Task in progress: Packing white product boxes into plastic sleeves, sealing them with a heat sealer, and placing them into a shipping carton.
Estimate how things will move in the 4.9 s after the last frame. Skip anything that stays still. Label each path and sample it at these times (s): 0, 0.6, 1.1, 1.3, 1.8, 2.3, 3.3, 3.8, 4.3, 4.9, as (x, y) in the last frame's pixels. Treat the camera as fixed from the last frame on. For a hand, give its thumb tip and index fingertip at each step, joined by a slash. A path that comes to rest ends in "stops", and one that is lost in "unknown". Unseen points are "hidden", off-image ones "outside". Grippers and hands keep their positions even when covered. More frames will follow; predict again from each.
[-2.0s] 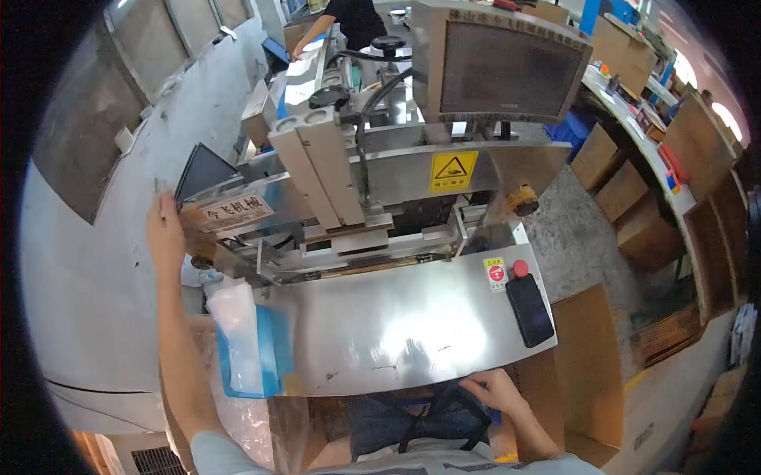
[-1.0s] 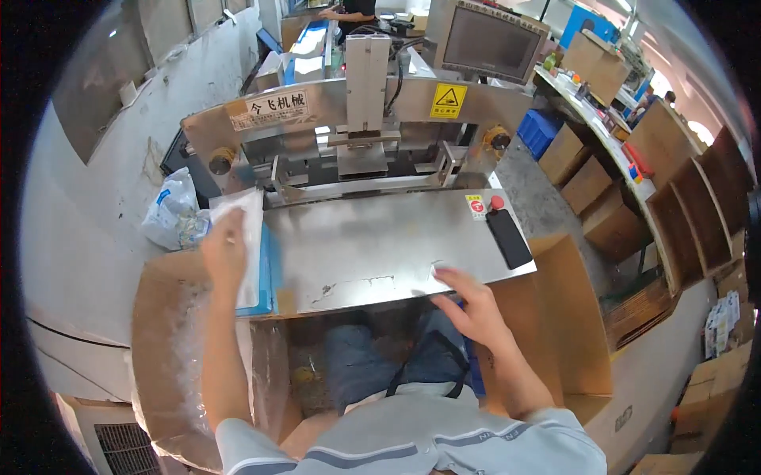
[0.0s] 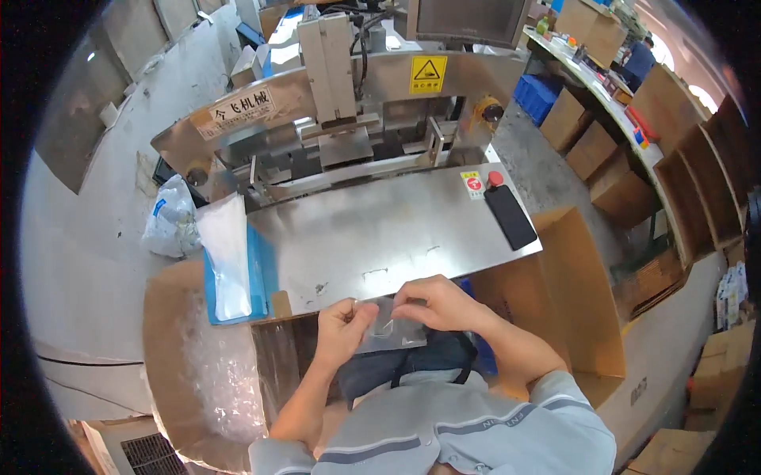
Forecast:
clear plastic sleeve: (390, 329) (387, 304) (374, 273) (359, 242) (352, 205) (355, 205) (361, 200) hidden hidden hidden
left hand: (377, 304)/(375, 319) (379, 298)/(375, 272) (346, 246)/(342, 252) (338, 205)/(332, 220) (346, 162)/(334, 150) (388, 258)/(360, 234) (370, 247)/(323, 232) (368, 251)/(326, 232) (340, 207)/(315, 202) (352, 207)/(340, 198)
right hand: (403, 313)/(406, 307) (397, 299)/(400, 291) (401, 240)/(400, 237) (389, 204)/(392, 207) (356, 172)/(354, 154) (360, 178)/(360, 154) (361, 157)/(361, 139) (415, 228)/(414, 215) (397, 203)/(404, 186) (382, 192)/(389, 190)

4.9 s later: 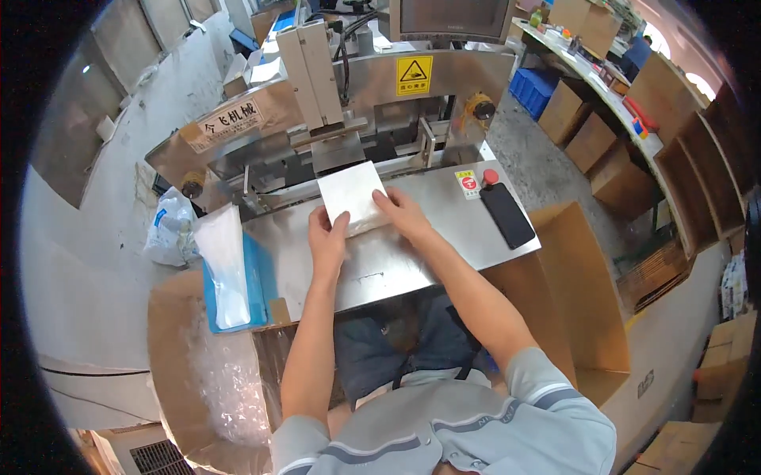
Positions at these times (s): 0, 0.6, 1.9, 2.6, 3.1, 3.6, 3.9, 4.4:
white tissue pack: (353, 198) (417, 261) (411, 267) (386, 293) (525, 253) (564, 292) (534, 287) hidden
left hand: (347, 213)/(335, 204) (359, 190)/(346, 204) (344, 193)/(338, 200) (265, 320)/(311, 306) (476, 263)/(456, 233) (413, 241)/(398, 215) (414, 247)/(402, 220) (412, 253)/(406, 241)
right hand: (376, 197)/(384, 195) (441, 276)/(437, 234) (432, 273)/(432, 236) (418, 313)/(397, 301) (506, 283)/(513, 253) (561, 297)/(563, 300) (533, 296)/(530, 301) (525, 288)/(528, 285)

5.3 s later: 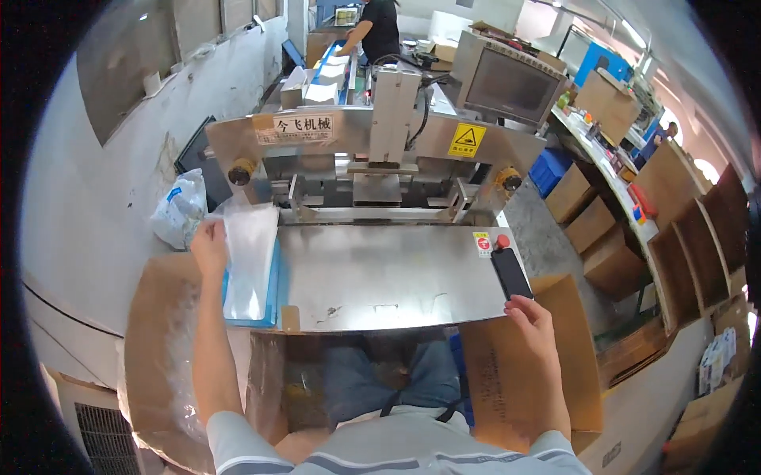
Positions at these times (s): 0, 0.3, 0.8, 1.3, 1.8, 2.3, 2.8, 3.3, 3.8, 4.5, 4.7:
clear plastic sleeve: (247, 255) (258, 251) (410, 340) (402, 343) (421, 327) (412, 344) (382, 288) (368, 234) (376, 241) (379, 227) (378, 232)
left hand: (227, 222)/(222, 229) (251, 227)/(250, 221) (396, 330)/(394, 326) (380, 326)/(376, 324) (402, 326)/(399, 326) (394, 354)/(391, 348) (364, 249)/(359, 257) (363, 198)/(358, 191) (400, 298)/(382, 274) (394, 292)/(370, 267) (383, 289)/(353, 265)
right hand: (517, 312)/(516, 301) (490, 305)/(495, 281) (421, 327)/(424, 321) (423, 340)/(428, 334) (445, 319)/(451, 311) (436, 358)/(436, 357) (414, 253)/(415, 258) (388, 205)/(390, 197) (386, 219)/(389, 196) (388, 203)/(391, 185) (387, 201)/(391, 186)

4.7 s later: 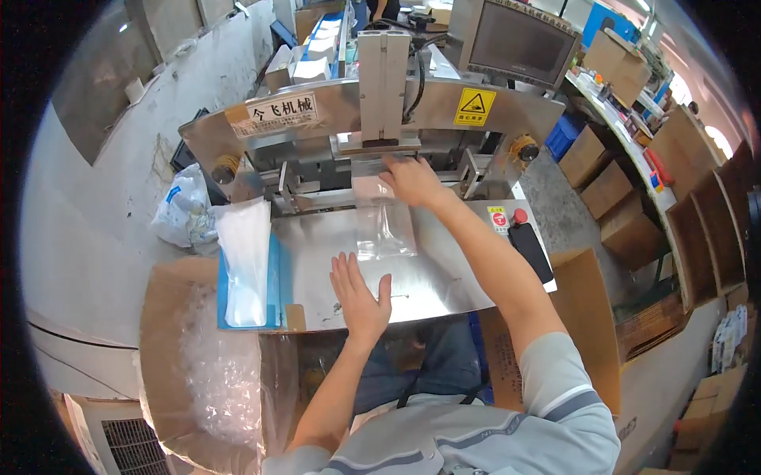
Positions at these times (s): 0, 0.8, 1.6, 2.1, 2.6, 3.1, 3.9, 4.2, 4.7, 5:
white tissue pack: hidden (386, 216) (392, 254) (486, 312) (575, 347) (523, 353) hidden hidden hidden hidden
left hand: (392, 278)/(357, 256) (381, 278)/(351, 256) (383, 252)/(367, 249) (408, 221)/(389, 213) (406, 199)/(395, 187) (422, 273)/(416, 247) (420, 289)/(415, 276) (153, 322)/(171, 306) (238, 237)/(224, 238) (221, 230)/(219, 231)
right hand: (390, 179)/(393, 161) (454, 269)/(447, 273) (429, 248)/(435, 225) (506, 326)/(511, 285) (578, 353)/(593, 352) (529, 357)/(517, 364) (548, 327)/(549, 324) (571, 314)/(570, 306) (546, 300)/(546, 288) (550, 317)/(549, 307)

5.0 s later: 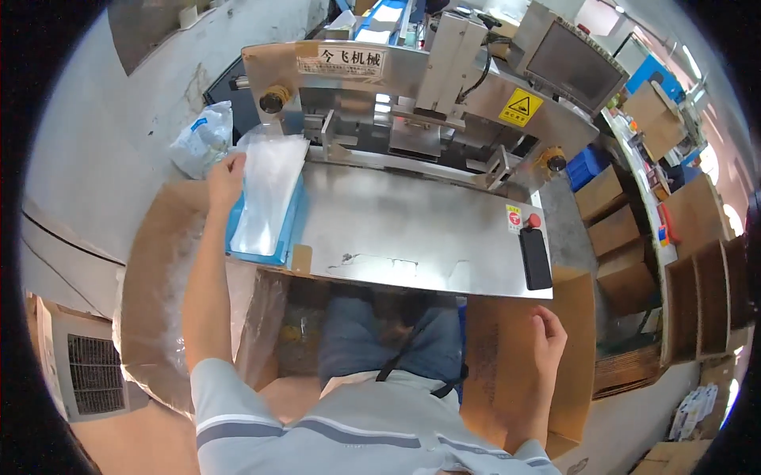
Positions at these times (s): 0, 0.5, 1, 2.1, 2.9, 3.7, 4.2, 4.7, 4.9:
clear plastic sleeve: (269, 190) (381, 224) (404, 330) (400, 250) (407, 190) (409, 185) (412, 185) hidden hidden
left hand: (248, 159)/(245, 161) (360, 237)/(368, 227) (401, 296)/(389, 314) (390, 205)/(382, 212) (413, 229)/(404, 197) (413, 254)/(399, 221) (405, 240)/(371, 204) stops
right hand: (540, 319)/(540, 310) (464, 269)/(485, 241) (438, 306)/(452, 301) (445, 225)/(444, 227) (417, 176)/(427, 152) (418, 154)/(430, 138) (417, 147)/(432, 132) (451, 216)/(456, 203) (447, 219)/(453, 206)

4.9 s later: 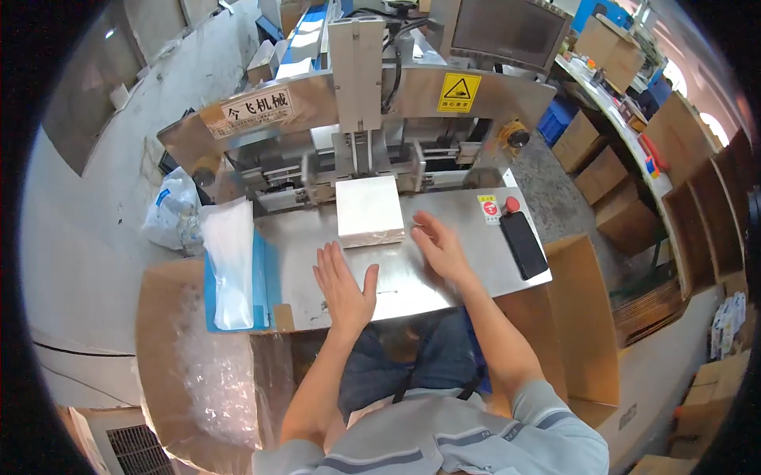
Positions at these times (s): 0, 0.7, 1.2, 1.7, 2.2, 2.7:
white tissue pack: (370, 210) (379, 226) (437, 279) (552, 310) (585, 329) (551, 347)
left hand: (377, 269)/(337, 246) (371, 233)/(344, 223) (414, 265)/(409, 248) (395, 195)/(374, 198) (355, 186)/(334, 194) (348, 184)/(337, 189)
right hand: (417, 233)/(421, 215) (406, 229)/(401, 214) (447, 270)/(455, 246) (568, 319)/(583, 293) (591, 329)/(597, 322) (557, 346)/(562, 350)

